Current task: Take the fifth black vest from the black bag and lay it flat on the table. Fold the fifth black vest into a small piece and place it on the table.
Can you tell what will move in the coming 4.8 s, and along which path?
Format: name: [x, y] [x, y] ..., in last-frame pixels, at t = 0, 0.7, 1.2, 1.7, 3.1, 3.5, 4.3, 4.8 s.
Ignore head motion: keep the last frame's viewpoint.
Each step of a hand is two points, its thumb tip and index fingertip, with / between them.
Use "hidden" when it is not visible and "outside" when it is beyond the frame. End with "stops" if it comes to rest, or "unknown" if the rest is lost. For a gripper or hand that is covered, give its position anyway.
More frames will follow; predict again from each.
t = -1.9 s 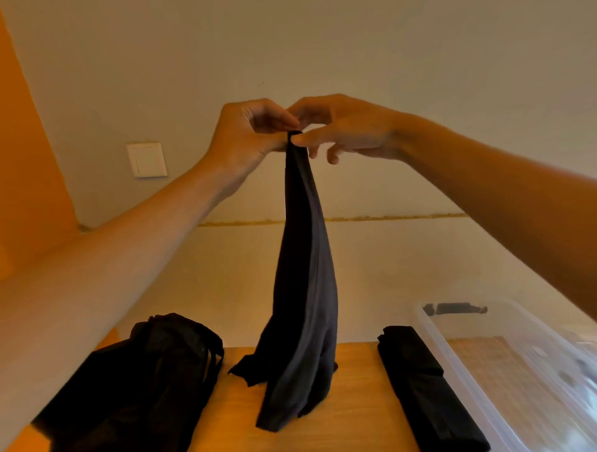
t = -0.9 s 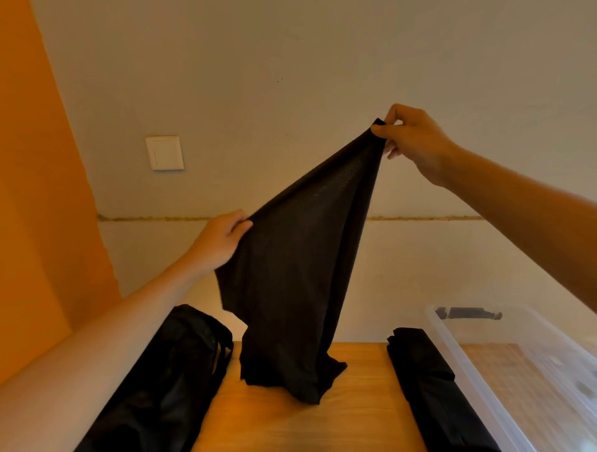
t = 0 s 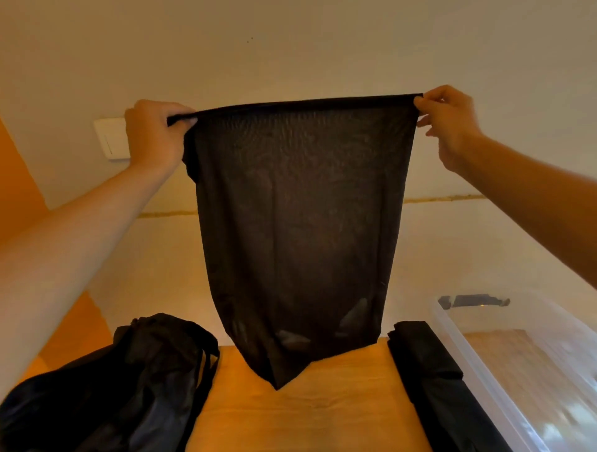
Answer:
black sleeveless vest: [297, 233] [300, 206] outside outside [319, 449] [319, 449] [319, 449] outside
left hand: [190, 116]/[196, 110] [174, 130]/[183, 117] outside outside outside outside outside outside
right hand: [420, 98]/[418, 101] [458, 94]/[461, 95] outside outside outside outside outside outside

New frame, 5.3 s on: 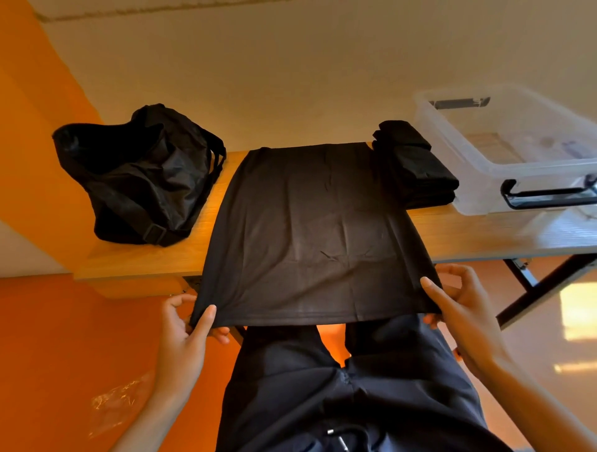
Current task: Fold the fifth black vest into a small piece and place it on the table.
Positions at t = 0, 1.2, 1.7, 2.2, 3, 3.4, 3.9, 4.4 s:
black sleeveless vest: [312, 228] [314, 231] [313, 234] [311, 237] [309, 225] [313, 224] [306, 210] [308, 209]
left hand: [211, 305]/[199, 299] [204, 318]/[212, 304] unknown

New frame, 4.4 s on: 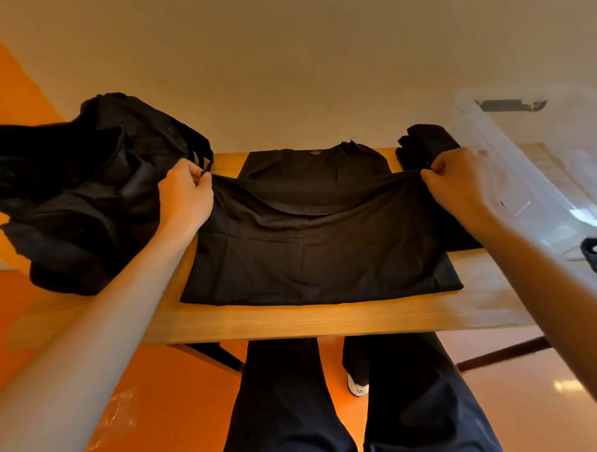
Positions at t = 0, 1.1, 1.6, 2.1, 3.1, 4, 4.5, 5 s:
black sleeveless vest: [317, 238] [314, 240] [313, 234] [310, 231] [315, 227] [317, 242] [317, 253] [312, 265]
left hand: [202, 169]/[201, 172] [261, 189]/[263, 184] [257, 184]/[258, 185] [253, 181]/[241, 186] [257, 298]/[265, 269] [210, 317]/[218, 300] [211, 324]/[205, 329] [269, 157]/[269, 146]
right hand: [426, 166]/[429, 179] [351, 199]/[349, 192] [353, 192]/[353, 191] [357, 181]/[370, 189] [392, 290]/[388, 264] [446, 304]/[440, 294] [437, 306]/[456, 313] [336, 167]/[341, 152]

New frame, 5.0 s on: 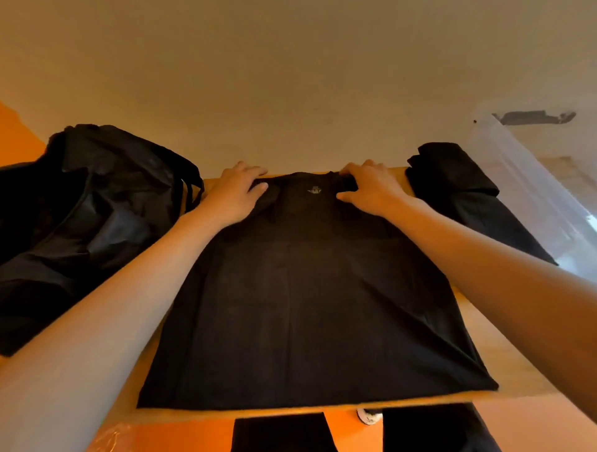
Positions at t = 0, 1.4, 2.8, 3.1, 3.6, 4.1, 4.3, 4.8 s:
black sleeveless vest: [315, 298] [316, 290] [320, 286] [321, 287] [324, 267] [327, 259] [325, 256] [308, 165]
left hand: [264, 184]/[265, 171] [283, 188]/[287, 180] [262, 186]/[252, 196] [257, 191]/[248, 197] [245, 149]/[246, 145] [248, 167]/[245, 161] [242, 152]/[231, 155] outside
right hand: [338, 192]/[344, 175] [370, 171]/[368, 167] [365, 165]/[394, 165] [373, 184]/[389, 186] [377, 155]/[391, 156] [387, 162]/[407, 152] [394, 140]/[397, 138] outside/[444, 6]

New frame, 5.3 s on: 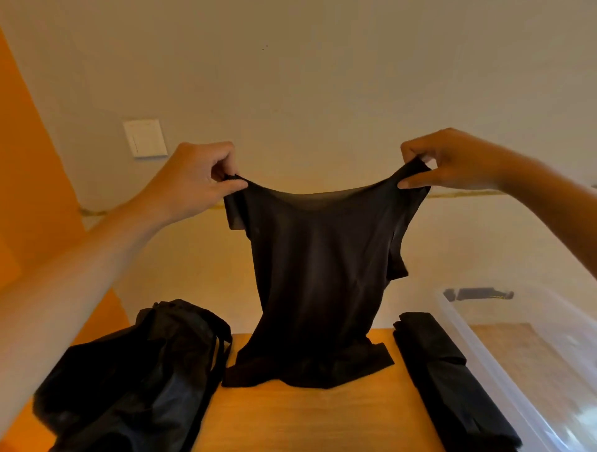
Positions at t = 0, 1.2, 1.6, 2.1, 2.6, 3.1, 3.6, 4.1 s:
black sleeveless vest: [317, 284] [331, 382] [327, 386] [327, 390] [329, 387] [330, 390] [326, 412] [334, 398]
left hand: [244, 184]/[232, 180] [261, 236]/[263, 278] [263, 268]/[234, 283] [245, 294]/[227, 306] [252, 293]/[245, 302] [257, 326]/[249, 323] [274, 379]/[268, 377] [264, 353]/[268, 364]
right hand: [400, 185]/[417, 179] [409, 246]/[396, 256] [404, 249]/[403, 249] [401, 256]/[396, 260] [385, 269]/[391, 268] [389, 282]/[383, 266] [387, 317]/[383, 319] [392, 295]/[382, 276]

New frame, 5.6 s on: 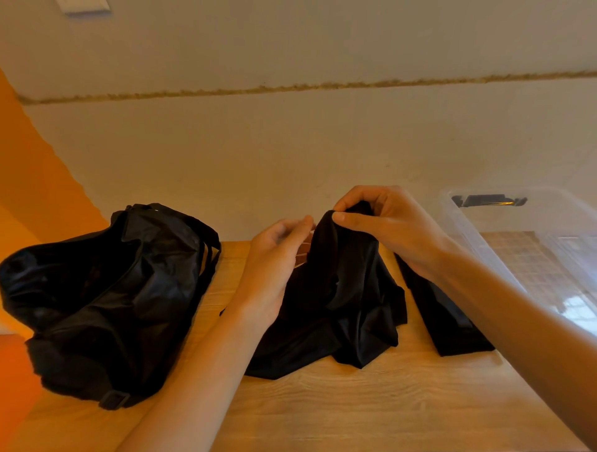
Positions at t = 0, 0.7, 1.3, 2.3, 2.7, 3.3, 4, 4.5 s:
black sleeveless vest: [334, 303] [318, 295] [300, 253] [317, 146] [323, 122] [333, 143] [359, 141] [320, 157]
left hand: [307, 219]/[317, 228] [269, 197]/[276, 214] [183, 132]/[179, 118] outside outside outside outside outside
right hand: [339, 215]/[334, 215] [352, 203]/[347, 205] [417, 137]/[422, 124] outside outside outside outside outside

